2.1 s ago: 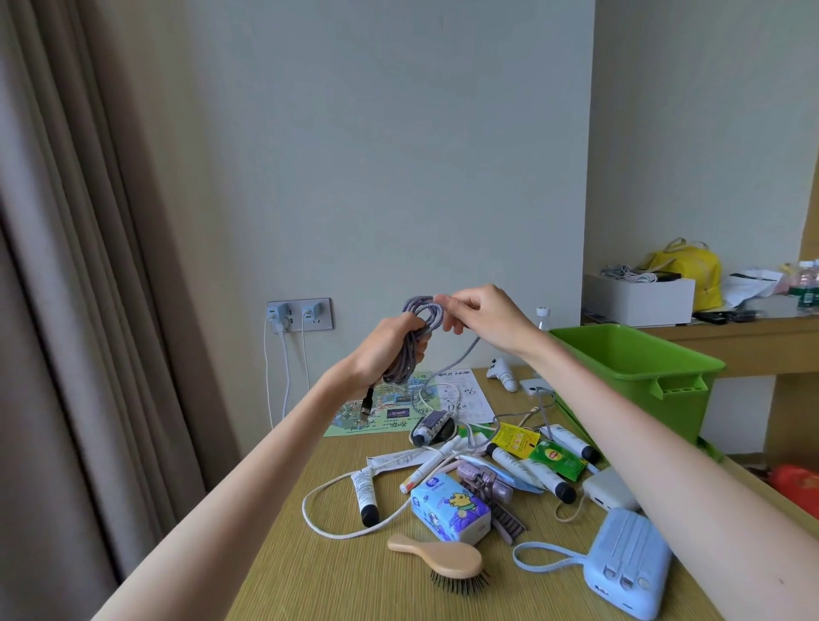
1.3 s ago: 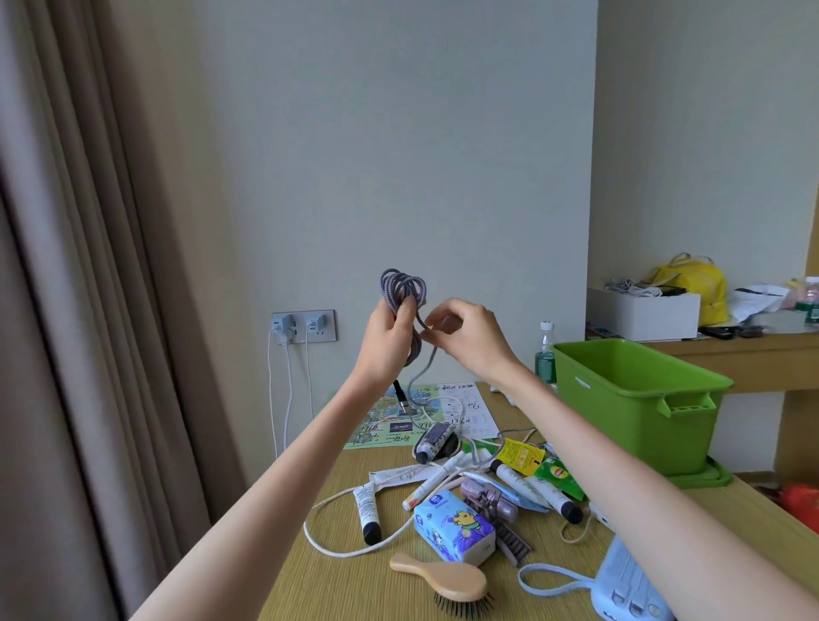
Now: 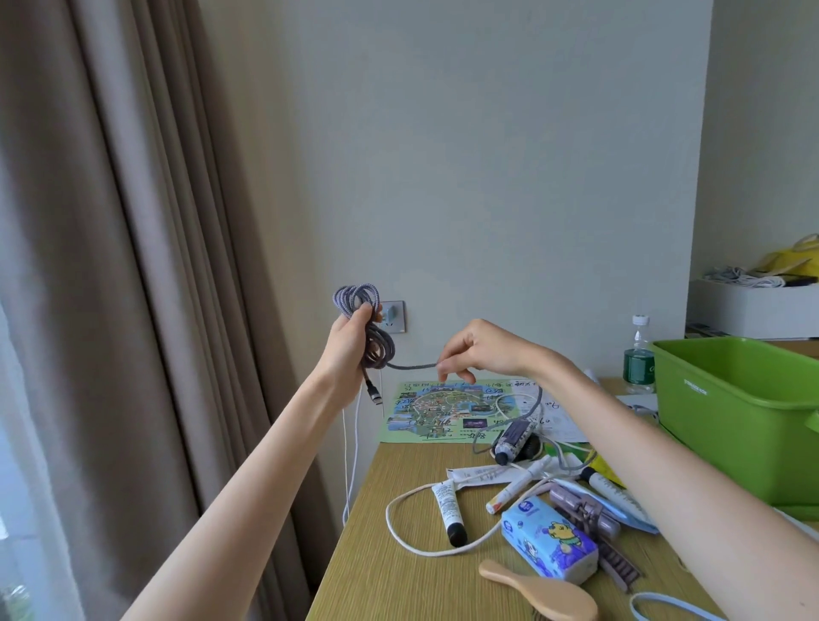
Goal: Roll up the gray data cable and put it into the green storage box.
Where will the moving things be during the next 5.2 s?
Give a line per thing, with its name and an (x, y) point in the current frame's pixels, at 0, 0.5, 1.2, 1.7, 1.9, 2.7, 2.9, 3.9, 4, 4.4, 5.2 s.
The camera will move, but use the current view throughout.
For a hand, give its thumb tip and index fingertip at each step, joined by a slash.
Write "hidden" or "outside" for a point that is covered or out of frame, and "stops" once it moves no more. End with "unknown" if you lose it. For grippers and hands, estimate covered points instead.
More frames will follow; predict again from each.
gray braided data cable: (367, 325) (439, 358) (443, 368) (462, 393) (449, 364) (463, 314) (438, 307) (432, 327) (444, 329) (490, 334) (473, 302)
left hand: (369, 306)/(379, 315) (463, 345)/(465, 360) (464, 361)/(467, 363) (486, 384)/(475, 405) (459, 348)/(466, 377) (463, 310)/(474, 325) (432, 294)/(449, 307) (439, 316)/(437, 335) (451, 315)/(447, 337) (516, 332)/(507, 345) (475, 289)/(486, 301)
right hand: (436, 367)/(440, 379) (466, 334)/(460, 325) (458, 345)/(449, 342) (471, 371)/(472, 372) (470, 324)/(463, 336) (473, 322)/(475, 365) (475, 367)/(476, 375) (504, 313)/(504, 314) (500, 303)/(501, 304) (497, 281)/(494, 280) (505, 309)/(521, 339)

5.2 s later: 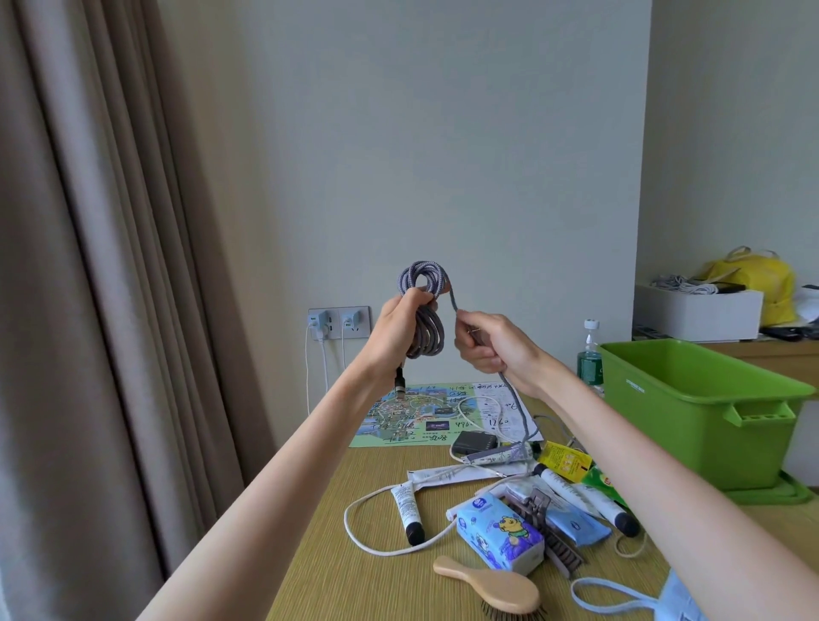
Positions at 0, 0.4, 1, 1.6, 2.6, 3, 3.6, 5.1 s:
gray braided data cable: (426, 307) (421, 311) (397, 320) (436, 338) (437, 367) (465, 381) (469, 375) (470, 328)
left hand: (427, 294)/(438, 306) (423, 297)/(446, 300) (398, 302)/(409, 305) (442, 333)/(443, 346) (442, 349)/(456, 364) (474, 367)/(481, 375) (476, 360)/(485, 363) (481, 313)/(479, 326)
right hand: (456, 314)/(470, 342) (435, 328)/(462, 358) (454, 351)/(478, 377) (474, 339)/(462, 329) (484, 359)/(483, 377) (490, 366)/(493, 387) (490, 428)/(494, 444) (522, 300)/(519, 312)

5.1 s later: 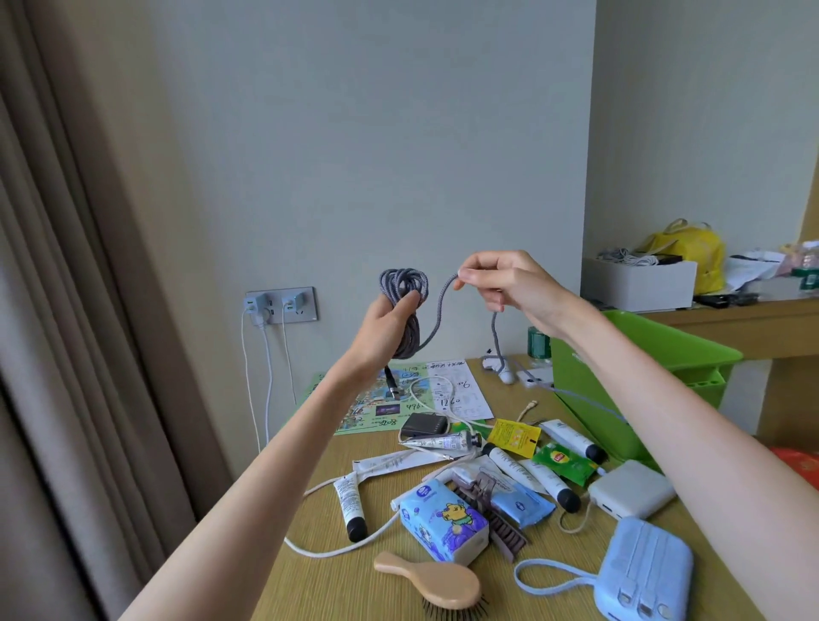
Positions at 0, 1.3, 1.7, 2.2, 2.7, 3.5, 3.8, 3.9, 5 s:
gray braided data cable: (406, 307) (449, 290) (412, 288) (388, 258) (461, 296) (461, 297) (445, 323) (460, 335) (422, 313)
left hand: (418, 291)/(416, 305) (448, 266)/(475, 272) (409, 264)/(428, 266) (392, 233)/(406, 241) (495, 300)/(479, 306) (469, 298)/(455, 317) (447, 330)/(433, 343) (463, 348)/(457, 355) (430, 325)/(404, 303)
right hand: (460, 275)/(456, 288) (467, 294)/(481, 337) (482, 326)/(492, 341) (496, 261)/(521, 284) (465, 253)/(468, 261) (464, 285)/(476, 291) (483, 270)/(492, 289) (475, 258)/(476, 276) (440, 329)/(448, 350)

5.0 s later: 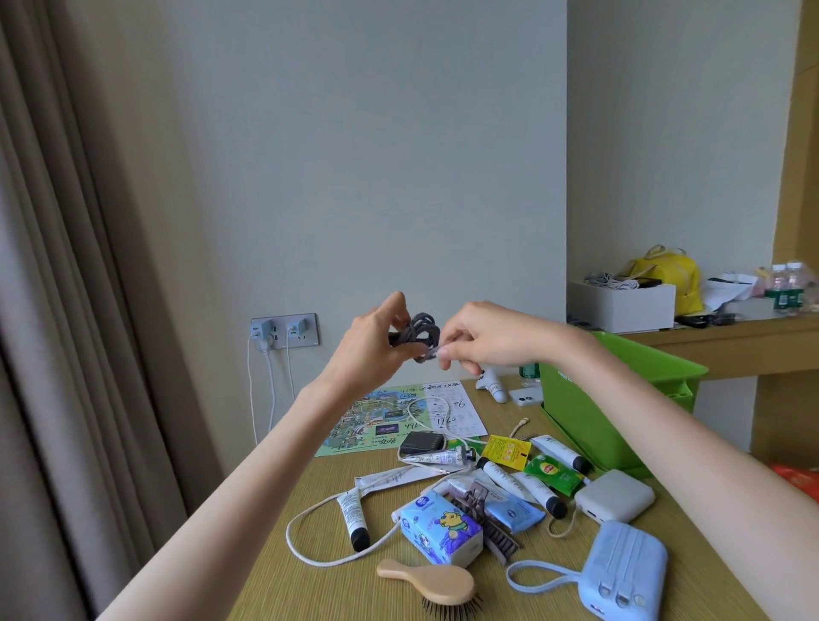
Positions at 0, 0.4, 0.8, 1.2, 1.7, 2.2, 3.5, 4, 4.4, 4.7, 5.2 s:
gray braided data cable: (418, 335) (461, 347) (456, 328) (426, 314) (416, 306) (429, 309) (460, 333) (482, 361) (601, 348) (649, 323) hidden
left hand: (425, 346)/(403, 327) (458, 348)/(441, 335) (459, 321)/(444, 324) (421, 304)/(410, 301) (410, 300)/(405, 298) (426, 310)/(423, 296) (462, 334)/(457, 317) (495, 363)/(490, 344) (605, 350)/(612, 334) (644, 328)/(654, 313) (604, 354)/(600, 359)
right hand: (434, 350)/(441, 368) (443, 307)/(451, 310) (466, 319)/(457, 331) (454, 343)/(441, 342) (464, 315)/(455, 308) (456, 320)/(453, 322) (497, 337)/(480, 313) (518, 352)/(511, 351) (647, 333)/(643, 330) (692, 313)/(687, 308) (638, 367)/(626, 365)

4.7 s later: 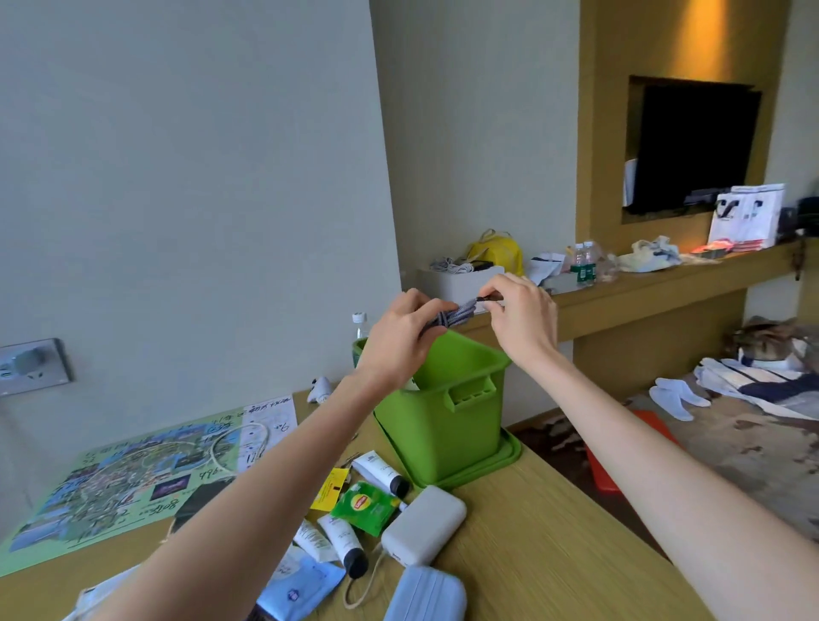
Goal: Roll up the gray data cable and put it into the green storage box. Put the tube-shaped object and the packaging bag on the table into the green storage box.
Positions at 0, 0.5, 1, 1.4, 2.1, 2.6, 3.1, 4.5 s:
gray braided data cable: (454, 314) hidden hidden hidden (433, 403) stops
white tube with black cap: (343, 542) (343, 542) (343, 542) (342, 539) (356, 507) (381, 459) (377, 481) hidden
white tube with black cap: (312, 540) (312, 540) (311, 538) (310, 536) (308, 510) (253, 451) (251, 505) (374, 329)
white and purple tube: (216, 520) (216, 520) (216, 520) (216, 520) (216, 520) (216, 520) (239, 521) (389, 327)
left hand: (442, 323)/(451, 304) (404, 358)/(405, 362) (320, 532)/(333, 532) (302, 544)/(320, 523) (295, 515)/(314, 492) (252, 452)/(245, 464) (236, 533)/(250, 495) (393, 320)/(381, 345)
right hand: (488, 301)/(483, 295) (441, 367)/(432, 366) (378, 515)/(373, 516) (312, 545)/(353, 532) (351, 511)/(354, 496) (351, 453)/(364, 461) (368, 471)/(379, 458) (446, 353)/(444, 344)

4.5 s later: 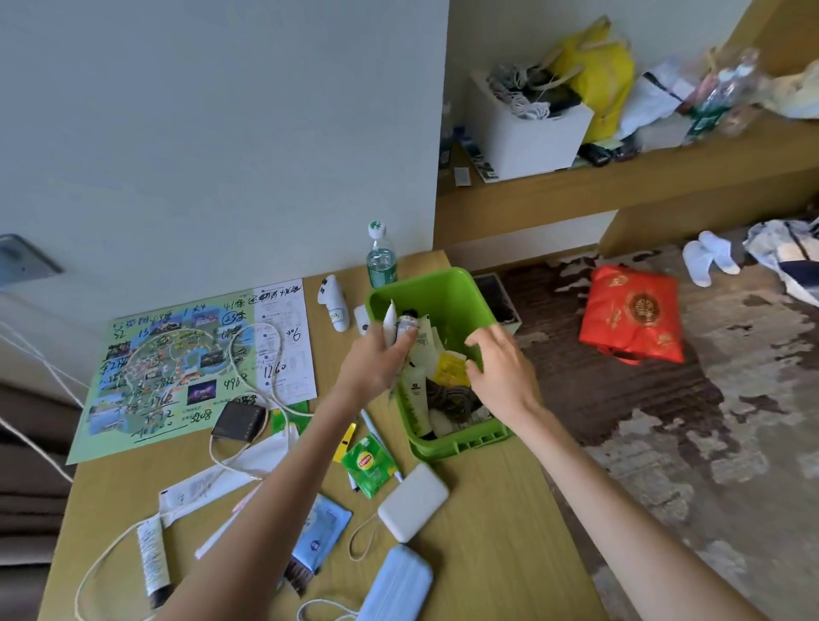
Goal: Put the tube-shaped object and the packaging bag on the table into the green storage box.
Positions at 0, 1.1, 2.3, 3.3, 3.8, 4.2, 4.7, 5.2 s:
green Lipton tea packet: (369, 465) (369, 465) (367, 463) (328, 444) (347, 434) (357, 458) stops
yellow tea packet: (344, 442) (344, 442) (344, 442) (318, 431) (336, 429) (354, 464) (363, 449) (360, 447)
light blue wipe packet: (321, 531) (321, 531) (321, 531) (240, 436) (225, 464) (228, 465) (243, 463) (235, 439)
white wipe packet: hidden hidden (305, 516) (239, 476) (202, 509) (216, 513) (227, 511) (216, 489)
left hand: (413, 325)/(395, 347) (347, 398)/(359, 393) (319, 538)/(326, 482) (236, 442)/(225, 457) (226, 483)/(208, 460) (233, 482)/(200, 450) (249, 481)/(223, 447) (242, 458)/(219, 438)
right hand: (468, 360)/(469, 345) (451, 386)/(439, 358) (363, 458)/(375, 461) (324, 442)/(329, 442) (341, 432)/(344, 416) (352, 453)/(363, 448) (354, 467)/(364, 441) (352, 470)/(360, 458)

